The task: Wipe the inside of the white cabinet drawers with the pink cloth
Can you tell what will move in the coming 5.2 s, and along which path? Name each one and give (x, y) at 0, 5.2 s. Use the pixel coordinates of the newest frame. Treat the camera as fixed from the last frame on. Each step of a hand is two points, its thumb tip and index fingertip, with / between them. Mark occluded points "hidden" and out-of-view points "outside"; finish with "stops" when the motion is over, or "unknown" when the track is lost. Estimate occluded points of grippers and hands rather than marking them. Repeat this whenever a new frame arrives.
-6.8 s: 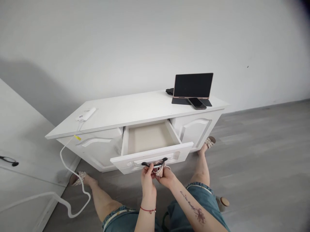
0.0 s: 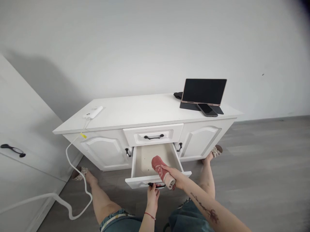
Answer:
right hand: (161, 165)/(159, 169) (168, 170)/(164, 167)

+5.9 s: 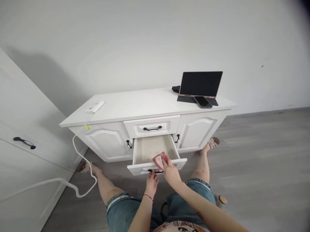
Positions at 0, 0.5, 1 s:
pink patterned cloth: (160, 160) (129, 172) (146, 171)
right hand: (166, 170)/(162, 158) (145, 178)/(142, 173) (150, 175)/(147, 171)

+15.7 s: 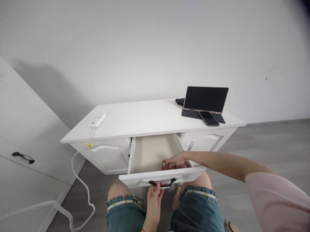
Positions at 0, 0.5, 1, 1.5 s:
pink patterned cloth: hidden (124, 174) (157, 170) (199, 170)

